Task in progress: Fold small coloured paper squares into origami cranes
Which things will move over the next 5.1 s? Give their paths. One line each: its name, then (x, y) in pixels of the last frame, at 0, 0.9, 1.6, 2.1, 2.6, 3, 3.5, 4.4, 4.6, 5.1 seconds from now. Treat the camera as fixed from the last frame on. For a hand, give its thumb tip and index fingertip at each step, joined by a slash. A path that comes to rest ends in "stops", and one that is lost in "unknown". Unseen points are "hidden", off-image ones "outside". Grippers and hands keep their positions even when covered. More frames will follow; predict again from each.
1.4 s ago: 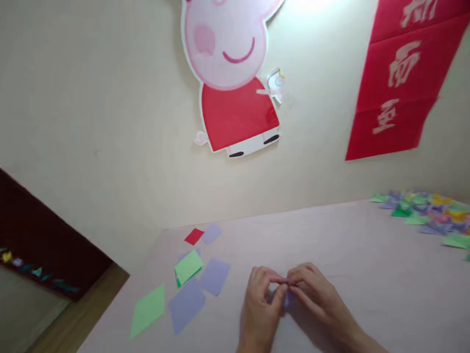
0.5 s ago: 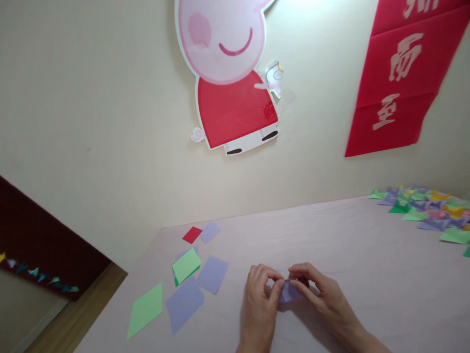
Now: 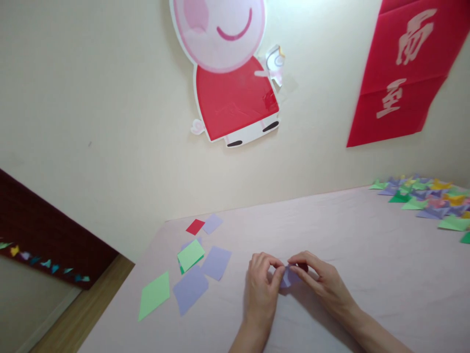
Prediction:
small purple origami paper: (289, 276) (286, 259) (291, 256) (287, 259) (289, 270) (290, 270) (289, 263) (296, 268) (298, 269) (295, 276)
left hand: (282, 266)/(283, 273) (285, 266)/(289, 276) (278, 267)/(284, 267) (279, 268)/(288, 269) (281, 268)/(284, 270) (283, 267)/(285, 274) (294, 273)/(292, 270) (293, 274)/(295, 289) (286, 288)/(291, 296) (305, 313)/(304, 286)
right hand: (292, 267)/(290, 268) (298, 266)/(298, 273) (296, 266)/(290, 262) (296, 264)/(289, 266) (292, 264)/(294, 269) (290, 268)/(289, 268) (290, 263)/(292, 269) (296, 255)/(299, 267) (293, 257)/(297, 270) (298, 262)/(294, 260)

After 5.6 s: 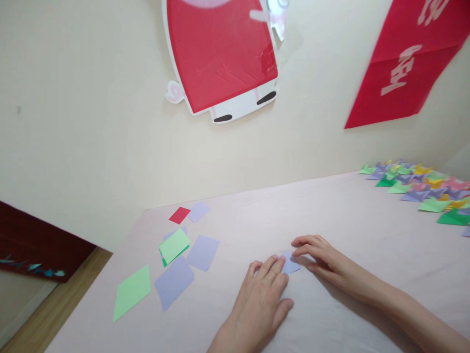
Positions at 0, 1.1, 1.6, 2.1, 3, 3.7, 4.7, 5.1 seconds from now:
small purple origami paper: (289, 263) (286, 264) (285, 266) (285, 266) (286, 267) (287, 266) (286, 266) (281, 274)
left hand: (293, 303)/(292, 282) (291, 308)/(291, 280) (291, 308)/(290, 284) (295, 307)/(293, 277) (294, 306)/(292, 284) (296, 307)/(294, 277) (305, 314)/(292, 273) (278, 291)/(287, 278)
right hand: (305, 264)/(293, 261) (291, 264)/(293, 271) (288, 260)/(290, 265) (289, 260)/(290, 265) (289, 260)/(290, 265) (292, 264)/(288, 258) (294, 257)/(288, 257) (292, 274)/(286, 280)

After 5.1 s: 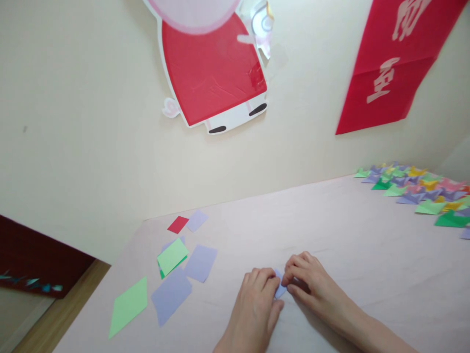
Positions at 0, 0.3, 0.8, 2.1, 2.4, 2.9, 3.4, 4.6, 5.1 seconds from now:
left hand: (277, 302)/(286, 288) (275, 294)/(281, 297) (272, 289)/(278, 294) (270, 286)/(272, 290) (269, 284)/(272, 284) (267, 285)/(273, 280) (267, 285)/(273, 280) (270, 288)/(273, 286) (266, 282)/(272, 285)
right hand: (291, 283)/(285, 290) (292, 286)/(285, 290) (286, 284)/(287, 290) (284, 279)/(287, 287) (285, 280)/(286, 286) (290, 280)/(279, 281) (281, 283)/(279, 283) stops

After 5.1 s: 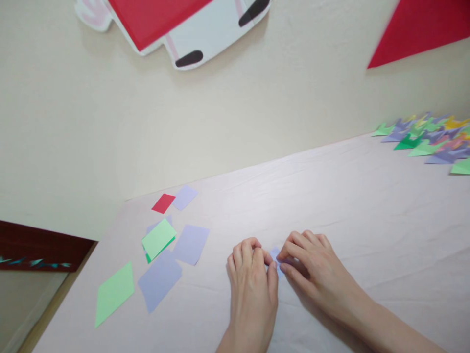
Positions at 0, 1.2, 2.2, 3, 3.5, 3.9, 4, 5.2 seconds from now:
small purple origami paper: (275, 260) (276, 263) (278, 266) (277, 270) (288, 279) (305, 302) (306, 305) (300, 302)
left hand: (265, 263)/(272, 266) (262, 265)/(272, 264) (267, 272)/(280, 273) (272, 277)/(273, 264) (272, 294)/(285, 278) (292, 332)/(311, 311) (293, 332)/(311, 312) outside/(311, 323)
right hand: (284, 262)/(281, 266) (289, 258)/(283, 266) (291, 264)/(285, 269) (281, 276)/(287, 279) (299, 272)/(291, 281) (310, 280)/(302, 291) (311, 285)/(305, 298) (311, 291)/(317, 306)

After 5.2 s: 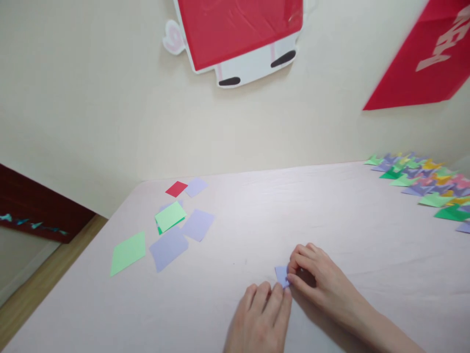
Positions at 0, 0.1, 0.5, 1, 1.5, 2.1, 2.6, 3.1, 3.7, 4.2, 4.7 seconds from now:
small purple origami paper: (283, 277) (282, 275) (282, 276) (281, 275) (283, 275) (284, 275) (284, 271) (292, 270) (279, 279) (278, 273) (279, 271)
left hand: (278, 307)/(288, 291) (277, 308)/(287, 291) (280, 310)/(287, 289) (280, 308)/(286, 287) (281, 308)/(287, 291) (281, 304)/(287, 290) (288, 310)/(289, 288) (282, 298)/(305, 286) (275, 293)/(284, 279) (271, 272)/(275, 281) (268, 270)/(272, 274)
right hand: (292, 271)/(295, 281) (292, 272)/(295, 282) (290, 271)/(294, 281) (290, 270)/(293, 280) (294, 271)/(289, 275) (300, 278)/(288, 275) (302, 272)/(294, 271) (302, 263)/(296, 262) (290, 278)/(283, 286) (288, 276)/(287, 285) (287, 271)/(288, 280)

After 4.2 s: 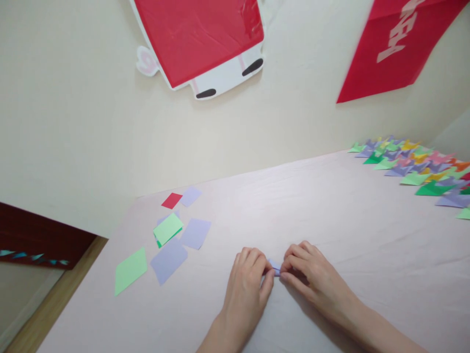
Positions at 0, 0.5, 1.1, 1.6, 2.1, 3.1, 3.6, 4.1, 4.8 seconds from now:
small purple origami paper: (275, 270) (275, 267) (276, 269) (273, 270) (273, 268) (275, 270) (273, 269) (272, 270) (257, 239)
left hand: (268, 269)/(272, 277) (265, 268)/(269, 271) (264, 268)/(269, 266) (265, 270)/(269, 267) (265, 269)/(270, 267) (261, 277)/(271, 269) (264, 273)/(269, 266) (258, 275)/(267, 265) (255, 236)/(254, 240)
right hand: (283, 271)/(284, 280) (283, 267)/(285, 274) (283, 265)/(285, 274) (279, 270)/(277, 271) (277, 268)/(276, 269) (288, 267)/(276, 268) (285, 270)/(275, 270) (287, 277)/(277, 273) (263, 237)/(265, 243)

